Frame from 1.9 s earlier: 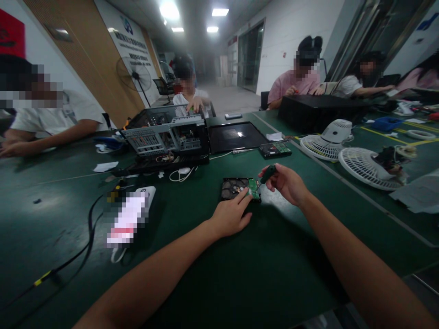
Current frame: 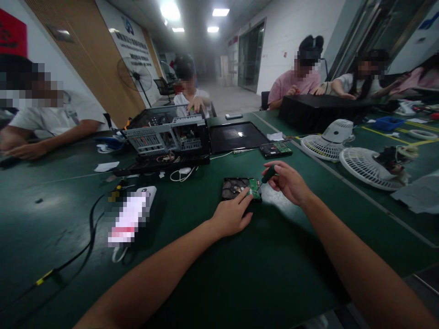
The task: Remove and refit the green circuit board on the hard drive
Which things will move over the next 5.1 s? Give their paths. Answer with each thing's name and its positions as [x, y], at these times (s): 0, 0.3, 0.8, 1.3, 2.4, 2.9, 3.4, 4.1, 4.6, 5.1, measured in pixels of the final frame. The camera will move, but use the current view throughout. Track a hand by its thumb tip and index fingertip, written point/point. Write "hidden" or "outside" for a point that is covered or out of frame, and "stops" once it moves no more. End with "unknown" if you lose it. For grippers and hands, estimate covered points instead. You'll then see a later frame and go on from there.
black hard drive with green circuit board: [241, 190] [241, 190] [242, 191] [242, 191] [249, 202] [253, 203] [254, 204] [253, 203] [255, 205] [257, 207]
dark green-handled screwdriver: [268, 175] [267, 176] [273, 172] [303, 172] [293, 176] [293, 178] [293, 179] [285, 187] [280, 187] [273, 187]
left hand: [251, 214]/[254, 194] [251, 214]/[254, 194] [236, 190]/[234, 179] [237, 189]/[225, 172] [237, 189]/[237, 190] [239, 194]/[242, 193] [236, 197]/[241, 186] [237, 199]/[242, 186] [240, 209]/[244, 181] [239, 210]/[250, 191]
right hand: [275, 167]/[267, 166] [269, 171]/[266, 169] [273, 169]/[273, 164] [292, 168]/[291, 166] [282, 172]/[284, 169] [282, 174]/[285, 172] [282, 175]/[285, 174] [269, 189]/[271, 192] [263, 189]/[265, 191] [258, 186]/[259, 187]

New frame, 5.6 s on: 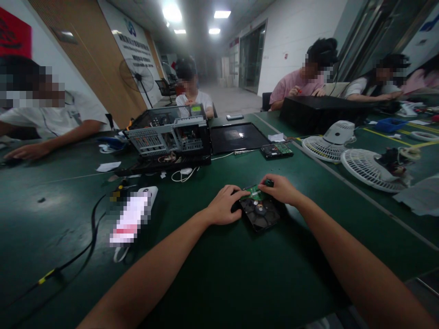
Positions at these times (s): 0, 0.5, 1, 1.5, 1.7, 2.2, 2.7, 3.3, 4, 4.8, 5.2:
dark green-handled screwdriver: [276, 187] [281, 172] [272, 173] [271, 174] [270, 174] stops
right hand: [260, 185]/[261, 185] [280, 160]/[280, 164] [273, 163]/[273, 167] [271, 165]/[271, 167] [270, 166]/[270, 162] [274, 162]/[268, 159] [271, 165]/[265, 164] [271, 166]/[265, 164] [270, 168]/[265, 166] [273, 165]/[265, 166] [273, 165]/[266, 164]

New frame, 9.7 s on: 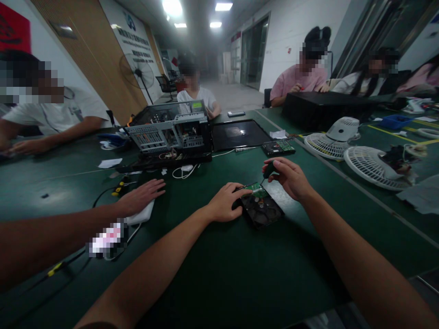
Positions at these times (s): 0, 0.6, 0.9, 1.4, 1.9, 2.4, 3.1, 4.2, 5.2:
right hand: [274, 162]/[267, 162] [274, 162]/[271, 163] [275, 162]/[267, 160] [276, 160]/[269, 161] [277, 160]/[268, 162] [275, 161]/[267, 163] [277, 160]/[269, 163] [277, 160]/[268, 163] [265, 173]/[269, 162]

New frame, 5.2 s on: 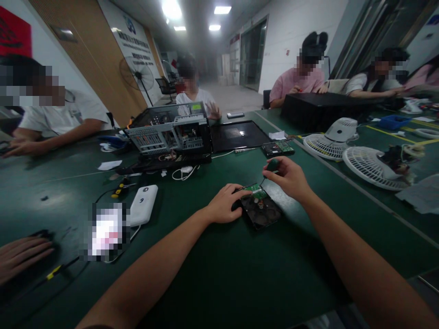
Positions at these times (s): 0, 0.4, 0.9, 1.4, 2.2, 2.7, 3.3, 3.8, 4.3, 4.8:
dark green-handled screwdriver: [270, 169] [275, 168] [292, 177] [287, 171] [291, 176] [282, 187] [278, 194] [279, 193] [280, 187] [279, 188]
right hand: [264, 174]/[268, 163] [268, 167]/[275, 160] [282, 170]/[284, 167] [277, 167]/[279, 166] [280, 171]/[283, 171] [267, 184]/[268, 185] [261, 195]/[262, 195] [262, 196]/[263, 194] [264, 187]/[264, 188] [260, 184]/[262, 185]

